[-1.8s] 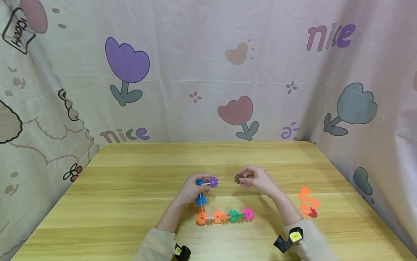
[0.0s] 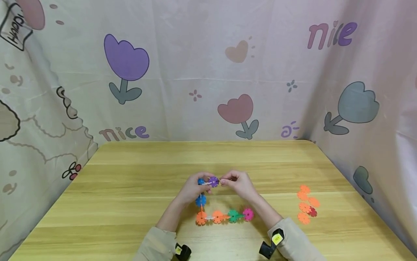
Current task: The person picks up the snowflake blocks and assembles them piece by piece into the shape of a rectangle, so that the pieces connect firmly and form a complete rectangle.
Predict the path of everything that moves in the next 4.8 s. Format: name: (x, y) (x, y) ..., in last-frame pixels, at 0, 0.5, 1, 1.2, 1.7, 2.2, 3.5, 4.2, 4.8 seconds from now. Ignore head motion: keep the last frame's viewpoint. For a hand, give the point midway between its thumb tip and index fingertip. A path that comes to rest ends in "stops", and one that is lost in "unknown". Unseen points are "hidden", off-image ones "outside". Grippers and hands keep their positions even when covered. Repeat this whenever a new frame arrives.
orange snowflake block: (302, 196) (302, 196) (302, 196) (302, 196) (302, 196) (302, 196) (303, 196) (300, 192) (267, 182)
right hand: (217, 183) (215, 184) (214, 185) (214, 185) (221, 184) (259, 188) (301, 197) (296, 194) (263, 182)

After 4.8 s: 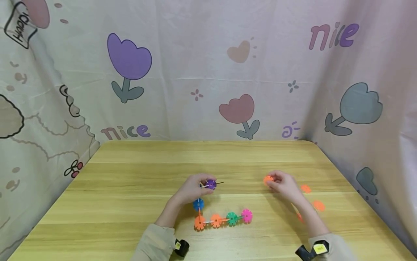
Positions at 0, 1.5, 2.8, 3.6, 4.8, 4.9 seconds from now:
multicolored snowflake block assembly: (199, 204) (199, 204) (197, 206) (198, 208) (197, 213) (198, 213)
orange snowflake block: (268, 181) (228, 180) (225, 182) (225, 184) (223, 186) (222, 186)
right hand: (264, 182) (222, 182) (219, 183) (220, 184) (236, 187) (242, 187)

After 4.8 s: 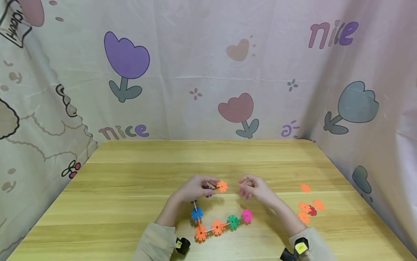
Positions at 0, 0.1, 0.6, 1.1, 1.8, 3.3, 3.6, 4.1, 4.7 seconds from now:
orange snowflake block: (306, 188) (306, 188) (306, 188) (304, 187) (304, 187) (287, 183) (270, 180) (244, 179) (232, 185)
right hand: (236, 186) (241, 187) (273, 186) (303, 187) (305, 188) (283, 184) (267, 180) (241, 180) (229, 184)

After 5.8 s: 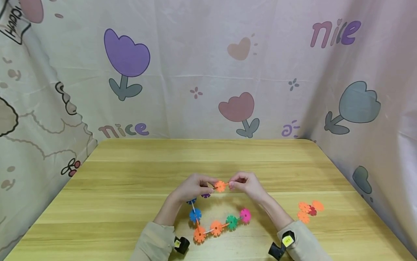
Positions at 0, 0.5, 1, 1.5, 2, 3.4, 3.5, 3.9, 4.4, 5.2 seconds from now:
orange snowflake block: (304, 207) (304, 207) (304, 207) (304, 207) (304, 207) (304, 207) (304, 206) (304, 203) (281, 195) (241, 179)
right hand: (225, 186) (225, 188) (225, 187) (223, 187) (224, 186) (298, 206) (298, 207) (298, 205) (276, 194) (236, 181)

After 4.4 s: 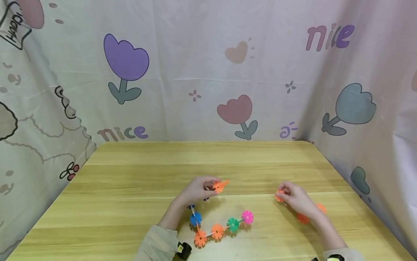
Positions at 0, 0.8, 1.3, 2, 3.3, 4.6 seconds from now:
multicolored snowflake block assembly: (196, 219) (195, 219) (194, 219) (194, 219) (196, 221) (204, 237)
orange snowflake block: (218, 188) (217, 188) (217, 189) (218, 188) (216, 186) (210, 196)
orange snowflake block: (225, 183) (224, 184) (224, 184) (225, 184) (222, 182) (214, 189)
orange snowflake block: (280, 196) (240, 180) (235, 181) (232, 181) (227, 178) (217, 182)
right hand: (275, 195) (235, 182) (230, 182) (228, 181) (224, 178) (217, 183)

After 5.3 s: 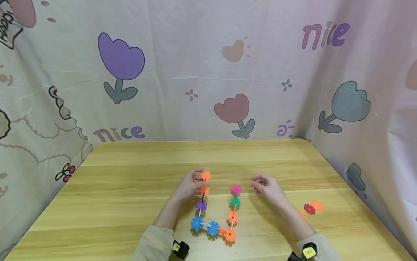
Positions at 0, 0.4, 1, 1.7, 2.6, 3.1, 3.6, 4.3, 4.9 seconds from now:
multicolored snowflake block assembly: (213, 228) (214, 228) (213, 229) (213, 229) (219, 231) (222, 230) (227, 227) (228, 228) (224, 228)
orange snowflake block: (302, 215) (302, 215) (299, 215) (301, 214) (274, 193) (243, 180) (226, 176) (217, 176) (215, 177)
right hand: (249, 184) (281, 189) (296, 214) (297, 219) (269, 193) (238, 182) (219, 176) (213, 177) (213, 179)

